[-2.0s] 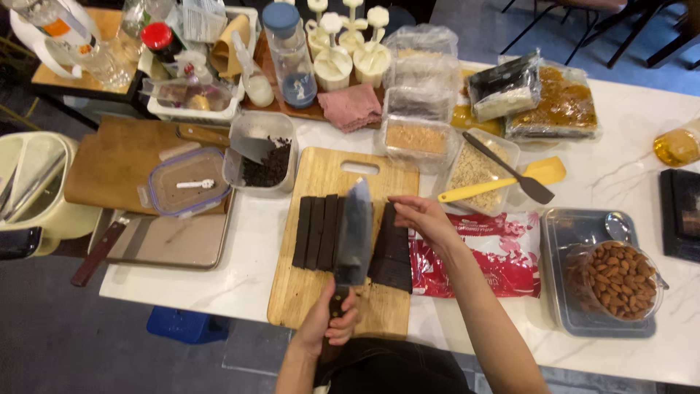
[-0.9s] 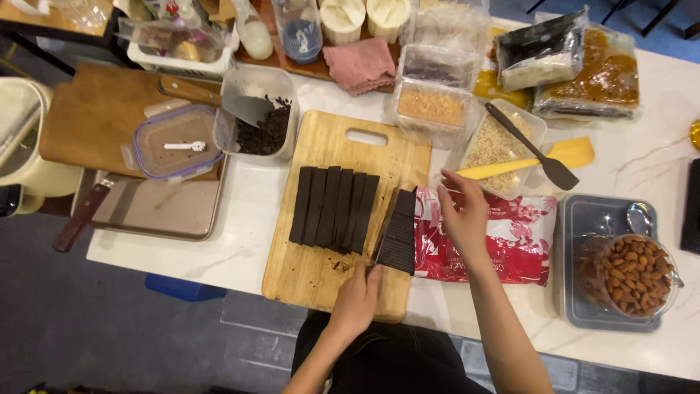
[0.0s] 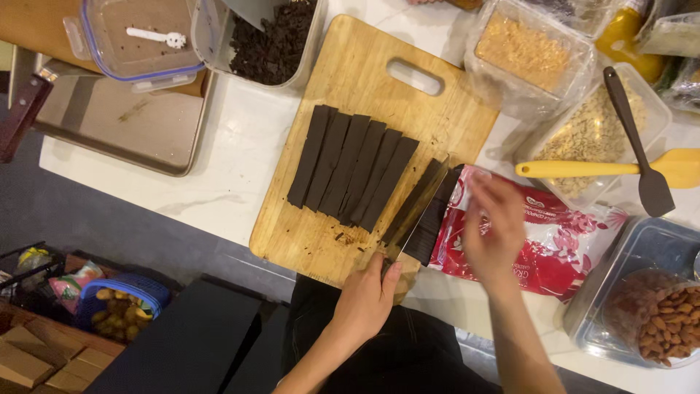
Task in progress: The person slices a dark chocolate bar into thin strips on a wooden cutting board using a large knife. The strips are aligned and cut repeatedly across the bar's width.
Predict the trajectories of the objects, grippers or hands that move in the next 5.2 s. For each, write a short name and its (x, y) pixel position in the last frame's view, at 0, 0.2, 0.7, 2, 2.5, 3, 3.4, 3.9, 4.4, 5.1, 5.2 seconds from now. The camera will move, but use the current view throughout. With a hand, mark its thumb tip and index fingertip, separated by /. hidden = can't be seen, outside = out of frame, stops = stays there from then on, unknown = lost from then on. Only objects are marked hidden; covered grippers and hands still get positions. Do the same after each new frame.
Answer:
large kitchen knife: (415, 217) (415, 212) (417, 212) (417, 212) (413, 212) (410, 220) (398, 243) (398, 248) (395, 247) (398, 241) (396, 241)
right hand: (473, 199)/(471, 182) (512, 169)/(508, 150) (516, 169)/(510, 145) (508, 178)/(499, 151) (494, 172)/(484, 150) (421, 154)/(423, 101) (363, 208)/(350, 155) (364, 206)/(350, 155) (364, 196)/(351, 148) (360, 191)/(345, 145) (360, 191)/(345, 145)

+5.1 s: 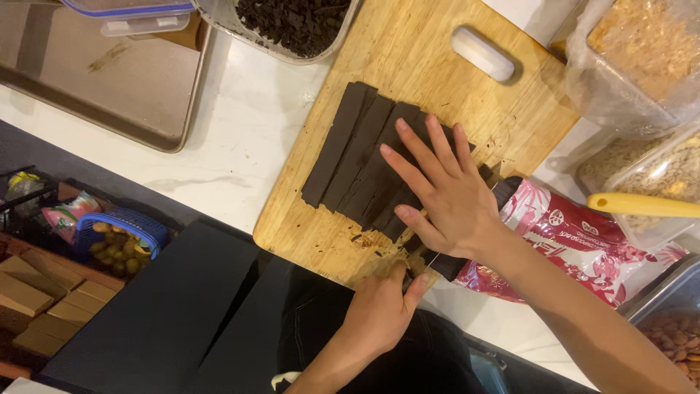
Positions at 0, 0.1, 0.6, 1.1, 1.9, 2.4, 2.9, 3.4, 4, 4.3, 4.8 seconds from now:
large kitchen knife: (424, 258) (422, 257) (422, 254) (420, 258) (451, 232) (445, 293) (445, 276) (446, 273) (424, 266) (403, 264) (380, 260)
dark chocolate strip: hidden hidden hidden hidden (463, 237) (498, 224) hidden hidden (475, 185) (449, 199) (441, 205)
left hand: (427, 276)/(405, 282) (426, 277)/(404, 282) (425, 273)/(405, 271) (423, 271)/(406, 268) (401, 275)/(393, 302) (386, 311)/(379, 348) (384, 296)/(377, 333) (383, 295)/(373, 324) (369, 297)/(372, 322) (349, 301)/(360, 325) (331, 302)/(349, 328)
right hand: (394, 206)/(385, 146) (394, 206)/(385, 147) (395, 205)/(387, 147) (395, 206)/(389, 149) (588, 294)/(614, 273) (526, 228)/(512, 209) (524, 222)/(500, 200) (497, 215)/(490, 190) (482, 199)/(479, 167) (477, 178)/(489, 146) (466, 160)/(481, 130)

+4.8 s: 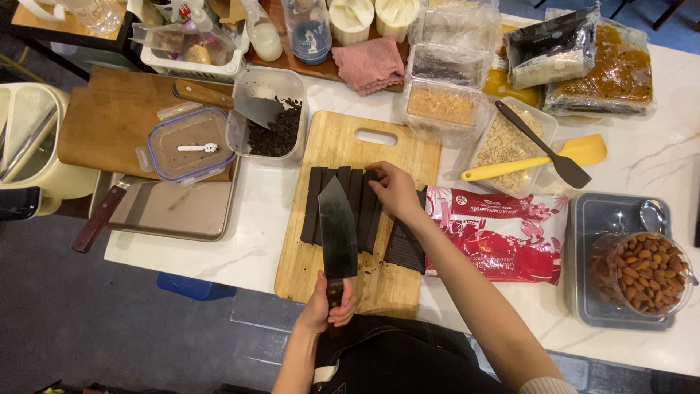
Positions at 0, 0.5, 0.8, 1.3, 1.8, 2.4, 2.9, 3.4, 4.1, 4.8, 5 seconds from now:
large kitchen knife: (338, 236) (332, 234) (326, 234) (374, 240) (400, 241) (404, 238) (403, 239) (404, 239) (403, 238) (396, 271) (397, 271)
dark chocolate strip: (373, 216) (374, 214) (379, 201) (374, 208) stops
left hand: (317, 271)/(340, 303) (316, 268)/(340, 299) (313, 271)/(340, 300) (365, 278)/(369, 288) (392, 278)/(384, 291) (397, 274)/(389, 290) stops
right hand: (370, 184)/(368, 168) (378, 195)/(383, 170) (353, 229)/(376, 198) (420, 238)/(432, 214) (439, 243)/(440, 223) (435, 245)/(433, 227) (435, 245)/(433, 227) (435, 245)/(434, 228) (424, 227)/(415, 211) (358, 249)/(337, 217) (358, 245)/(338, 216)

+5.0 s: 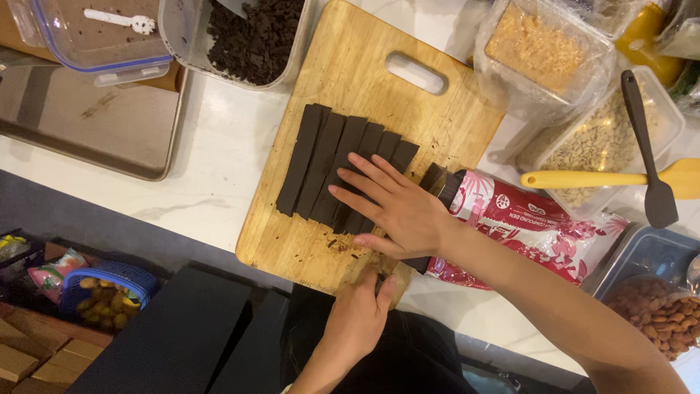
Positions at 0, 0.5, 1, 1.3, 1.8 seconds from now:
large kitchen knife: (394, 263) (391, 262) (393, 253) (395, 250) (395, 247)
right hand: (354, 242)/(333, 188) (352, 235)/(332, 182) (363, 209)/(349, 152) (363, 217)/(337, 170) (366, 209)/(343, 159)

